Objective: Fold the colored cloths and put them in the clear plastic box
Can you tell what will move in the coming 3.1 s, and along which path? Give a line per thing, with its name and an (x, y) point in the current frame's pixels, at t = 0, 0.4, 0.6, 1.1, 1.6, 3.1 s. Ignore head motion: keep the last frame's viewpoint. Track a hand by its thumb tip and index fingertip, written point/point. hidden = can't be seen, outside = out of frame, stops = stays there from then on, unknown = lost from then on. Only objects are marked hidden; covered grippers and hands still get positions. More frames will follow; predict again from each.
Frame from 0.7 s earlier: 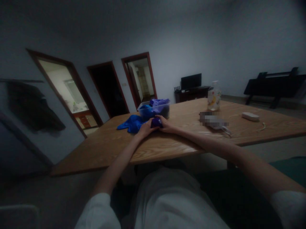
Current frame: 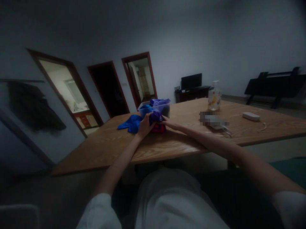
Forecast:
blue cloth with white print: (134, 128) (134, 128) (134, 128) (134, 128) (134, 128) (145, 128)
right hand: (158, 123)/(155, 115) (158, 117)/(154, 118) (158, 121)/(156, 117) (162, 122)/(158, 116) (160, 127)/(152, 120) (159, 118)/(153, 121)

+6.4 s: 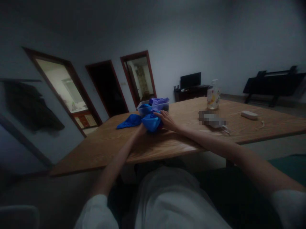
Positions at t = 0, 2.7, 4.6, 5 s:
blue cloth with white print: (152, 123) (145, 118) (154, 120) (154, 122)
right hand: (158, 125)/(154, 113) (155, 126)/(154, 125) (159, 113)/(155, 118) (159, 114)/(155, 123)

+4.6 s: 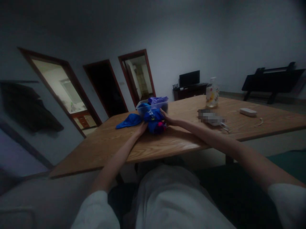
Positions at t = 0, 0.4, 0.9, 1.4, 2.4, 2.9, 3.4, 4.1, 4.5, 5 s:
purple and pink cloth: (160, 127) (159, 130) (160, 132) (147, 94) (148, 99) stops
blue cloth with white print: (153, 119) (154, 121) (154, 123) (158, 95) (161, 98) stops
blue cloth: (130, 122) (130, 122) (128, 122) (129, 122) (138, 130) (148, 125) (152, 128) (153, 128) (155, 127) (154, 126)
left hand: (150, 120)/(152, 119) (150, 120)/(149, 114) (141, 122)/(142, 119) (136, 124)/(134, 122) (159, 129)/(161, 125) (151, 118)/(152, 118) (153, 123)/(151, 122) (153, 123)/(149, 127) stops
right hand: (158, 112)/(154, 117) (158, 113)/(154, 122) (158, 118)/(157, 118) (163, 92)/(158, 97) (159, 127)/(153, 124) unknown

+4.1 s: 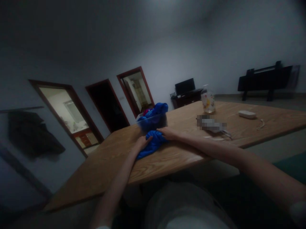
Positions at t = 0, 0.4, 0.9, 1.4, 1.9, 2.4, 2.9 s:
blue cloth: (152, 142) (154, 141) (154, 140) (150, 143) (148, 145) (144, 147) (147, 146)
left hand: (152, 136)/(150, 141) (152, 136)/(149, 142) (152, 135)/(149, 142) (151, 134)/(148, 142) (151, 135)/(149, 140) (146, 132)/(146, 135) (146, 133)/(147, 135)

